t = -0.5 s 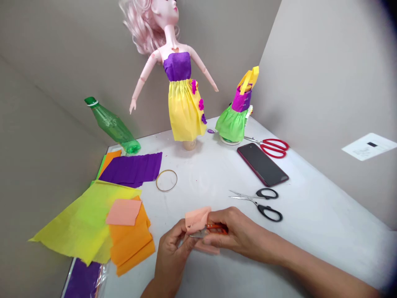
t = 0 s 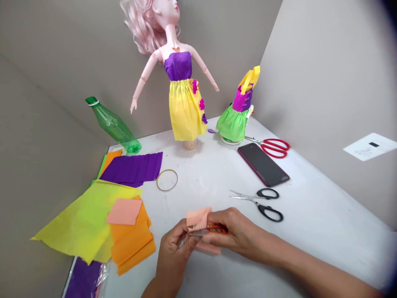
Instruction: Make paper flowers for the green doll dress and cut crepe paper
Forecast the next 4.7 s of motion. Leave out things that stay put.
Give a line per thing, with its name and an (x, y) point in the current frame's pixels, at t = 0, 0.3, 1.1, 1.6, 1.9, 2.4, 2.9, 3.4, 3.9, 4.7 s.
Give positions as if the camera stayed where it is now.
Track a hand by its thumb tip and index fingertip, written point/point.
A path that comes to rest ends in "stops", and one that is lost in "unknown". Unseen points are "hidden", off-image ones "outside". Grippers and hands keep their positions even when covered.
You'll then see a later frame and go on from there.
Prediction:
peach crepe paper sheet: (200, 227) (202, 227) (196, 229) (198, 238) (200, 258) (208, 268) (211, 260) (209, 252) (200, 232) (200, 227)
orange thread snips: (210, 230) (209, 228) (217, 194) (212, 205) (221, 200) (228, 192) (215, 214) (224, 199) (226, 206) (225, 220)
left hand: (201, 231)/(203, 230) (200, 231)/(201, 233) (192, 223)/(194, 216) (194, 228)/(194, 227) (202, 249)/(194, 247) (207, 262)/(199, 257) (209, 248)/(197, 248) (205, 243)/(194, 245) (199, 221)/(190, 225) (198, 219)/(200, 220)
right hand: (205, 238)/(219, 240) (202, 235)/(222, 238) (208, 202)/(213, 211) (202, 230)/(207, 221) (212, 212)/(217, 209) (229, 197)/(231, 202) (215, 240)/(206, 223) (220, 205)/(218, 201) (223, 211)/(225, 218) (220, 226)/(226, 227)

